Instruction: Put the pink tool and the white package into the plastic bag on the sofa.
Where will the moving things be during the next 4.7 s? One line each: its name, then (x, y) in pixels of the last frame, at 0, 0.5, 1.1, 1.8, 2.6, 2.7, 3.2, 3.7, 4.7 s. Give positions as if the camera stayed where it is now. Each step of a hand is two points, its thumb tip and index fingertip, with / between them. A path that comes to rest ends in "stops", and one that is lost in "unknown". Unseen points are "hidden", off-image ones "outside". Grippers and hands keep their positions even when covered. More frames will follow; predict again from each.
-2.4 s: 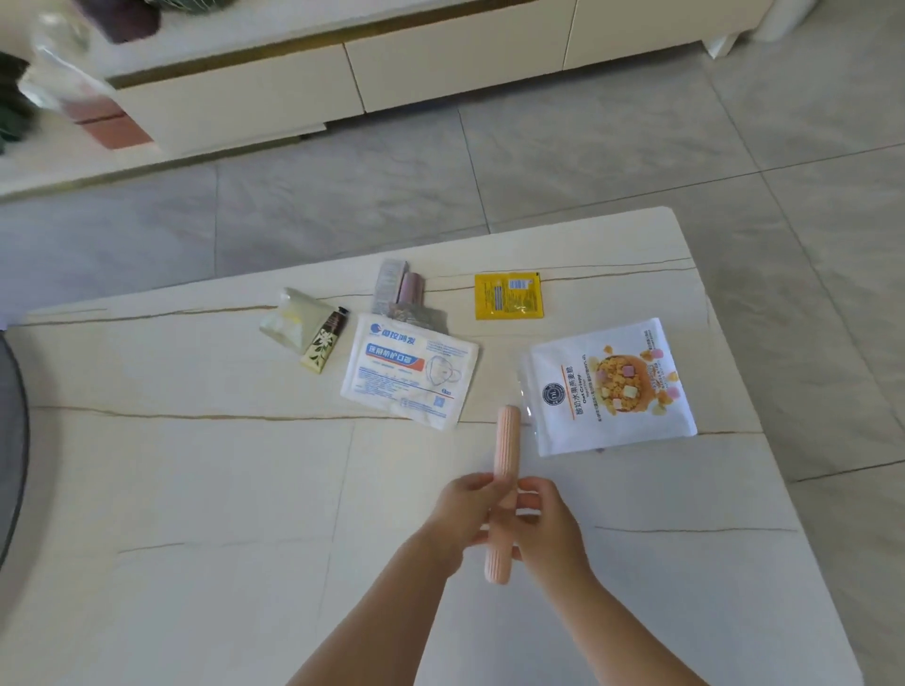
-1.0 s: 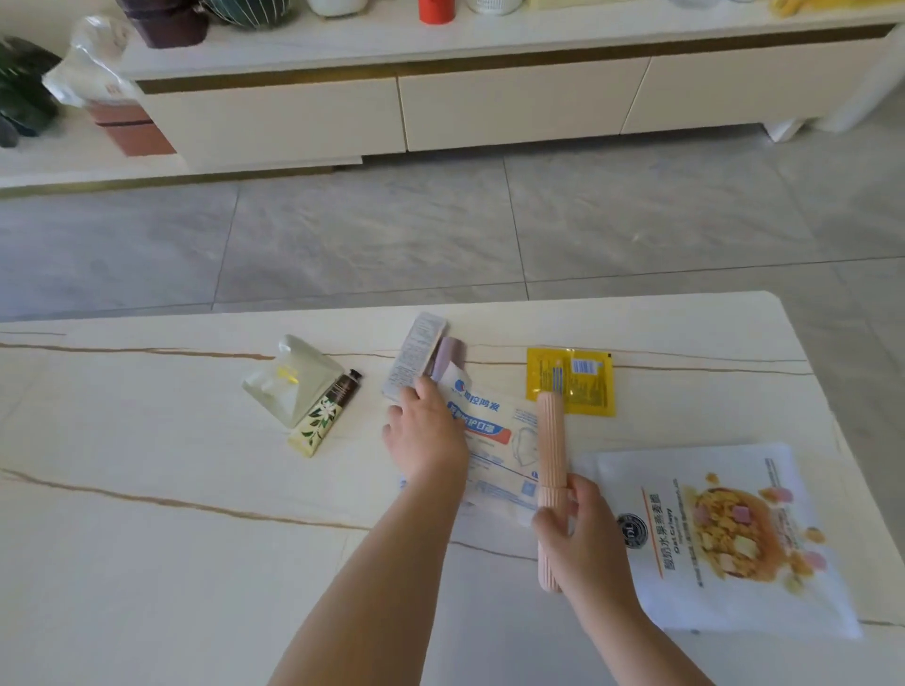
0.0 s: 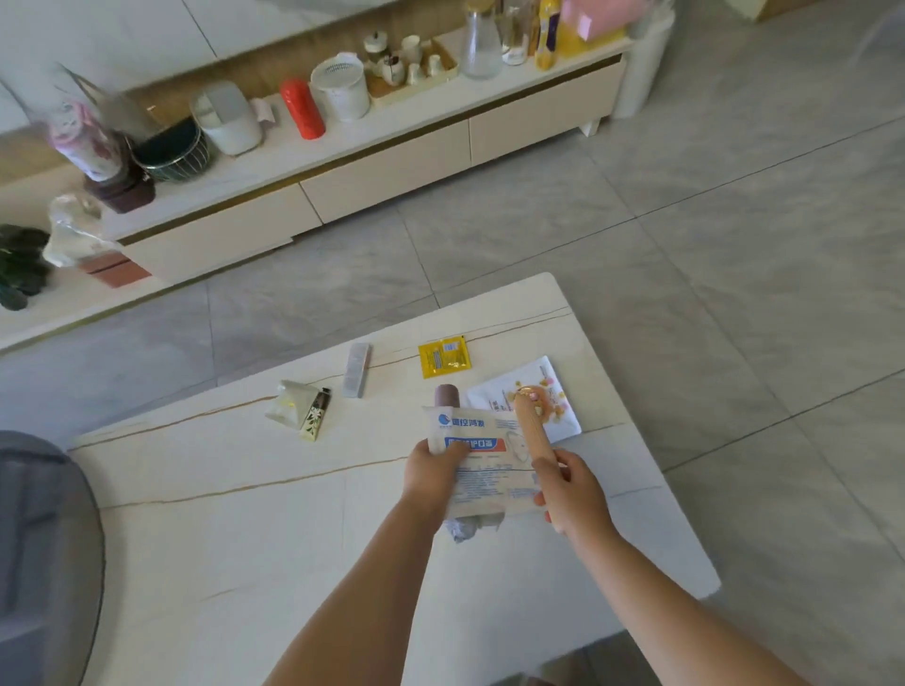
pink ribbed tube: (539, 447) (775, 606) outside outside outside outside outside stops
white and blue face mask package: (484, 460) (692, 608) outside outside outside outside outside stops
folded gray umbrella with mauve handle: (448, 400) (718, 508) hidden hidden outside outside outside stops
left hand: (465, 446)/(465, 445) (678, 572)/(677, 555) outside unknown
right hand: (539, 461)/(535, 457) (789, 655)/(769, 640) unknown

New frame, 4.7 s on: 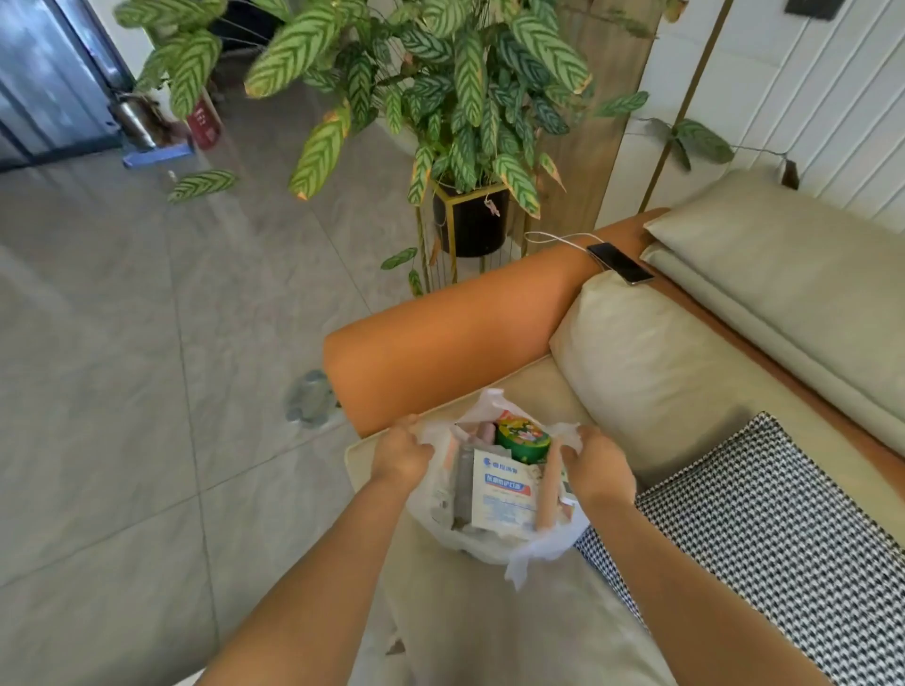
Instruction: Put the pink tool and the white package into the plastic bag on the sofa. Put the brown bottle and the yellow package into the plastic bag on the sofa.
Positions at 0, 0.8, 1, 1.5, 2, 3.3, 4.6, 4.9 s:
left hand: (427, 447)/(412, 416) outside outside outside outside outside outside outside
right hand: (571, 443)/(577, 429) outside outside outside outside outside outside outside

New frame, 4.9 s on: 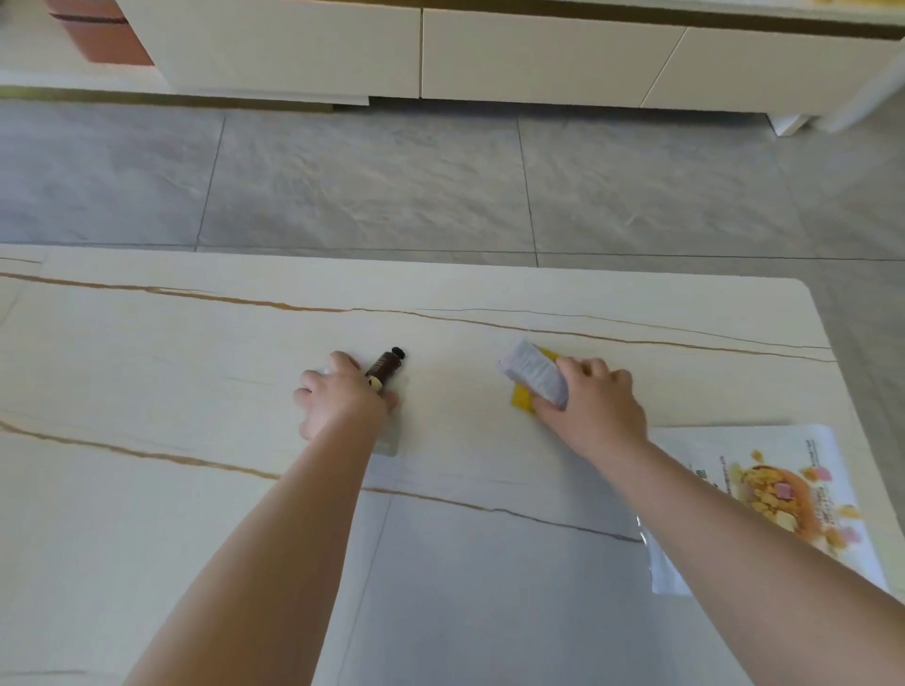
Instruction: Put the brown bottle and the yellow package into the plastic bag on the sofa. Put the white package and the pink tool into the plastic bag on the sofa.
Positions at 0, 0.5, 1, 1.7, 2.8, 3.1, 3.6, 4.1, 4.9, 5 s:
hand cream tube with brown top: (379, 373) (426, 533) outside hidden hidden hidden hidden hidden hidden hidden
pale green pouch: (382, 433) (454, 598) outside hidden hidden hidden hidden hidden hidden hidden
yellow packet: (530, 389) (516, 535) outside hidden hidden hidden hidden hidden hidden hidden
small gray box: (537, 373) (512, 498) outside hidden hidden hidden hidden hidden hidden hidden
left hand: (391, 390)/(347, 370) (429, 552)/(399, 526) outside unknown
right hand: (536, 394)/(558, 366) (521, 528)/(552, 499) outside unknown

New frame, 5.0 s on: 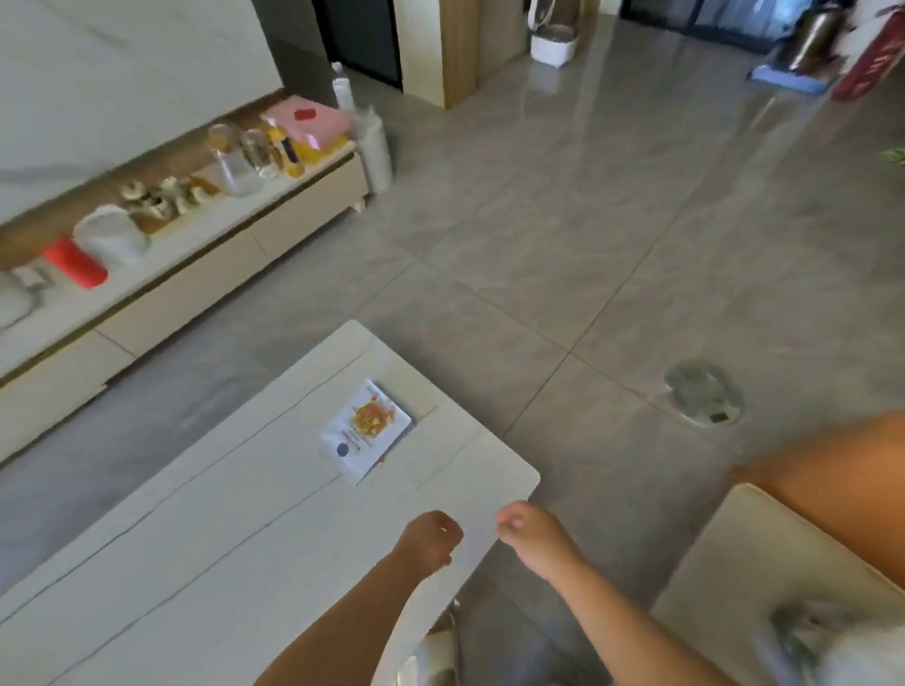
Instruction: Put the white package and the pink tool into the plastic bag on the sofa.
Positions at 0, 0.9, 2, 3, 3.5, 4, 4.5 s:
white oatmeal package: (365, 430) (357, 432) (332, 523) (369, 501) (449, 454) (673, 520) outside
thin pink stick sachet: hidden hidden (361, 435) (369, 436) (492, 443) (838, 604) outside
left hand: (454, 542)/(457, 547) (355, 451)/(344, 443) (308, 530)/(292, 522) (333, 502)/(333, 491) (408, 453)/(413, 443) (672, 512)/(669, 509) outside
right hand: (501, 527)/(497, 529) (375, 418)/(370, 397) (369, 463)/(374, 468) (380, 446)/(383, 455) (503, 456)/(500, 451) (807, 612)/(801, 612) outside

